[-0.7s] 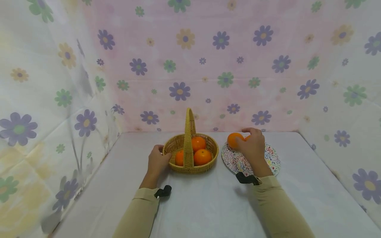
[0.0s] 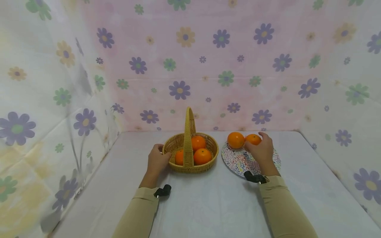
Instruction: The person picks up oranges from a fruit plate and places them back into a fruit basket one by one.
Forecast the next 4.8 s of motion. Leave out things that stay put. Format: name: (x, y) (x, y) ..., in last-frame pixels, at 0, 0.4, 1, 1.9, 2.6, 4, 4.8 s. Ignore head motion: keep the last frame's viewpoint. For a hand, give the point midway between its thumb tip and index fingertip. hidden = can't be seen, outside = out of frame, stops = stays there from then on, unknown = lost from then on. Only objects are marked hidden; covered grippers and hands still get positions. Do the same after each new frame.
orange: (253, 141) (253, 142) (254, 142) (256, 136) (249, 132) (213, 140) (207, 144)
right hand: (250, 138) (250, 140) (251, 141) (254, 135) (247, 130) (210, 140) (205, 142)

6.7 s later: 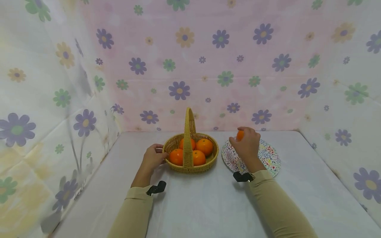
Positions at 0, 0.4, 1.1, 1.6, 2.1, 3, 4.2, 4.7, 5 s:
orange: (244, 137) (249, 137) (251, 141) (252, 139) (251, 138) (239, 135) (212, 144) (209, 147) (209, 146)
right hand: (231, 133) (240, 134) (247, 139) (249, 138) (249, 136) (234, 132) (208, 142) (206, 144) (205, 145)

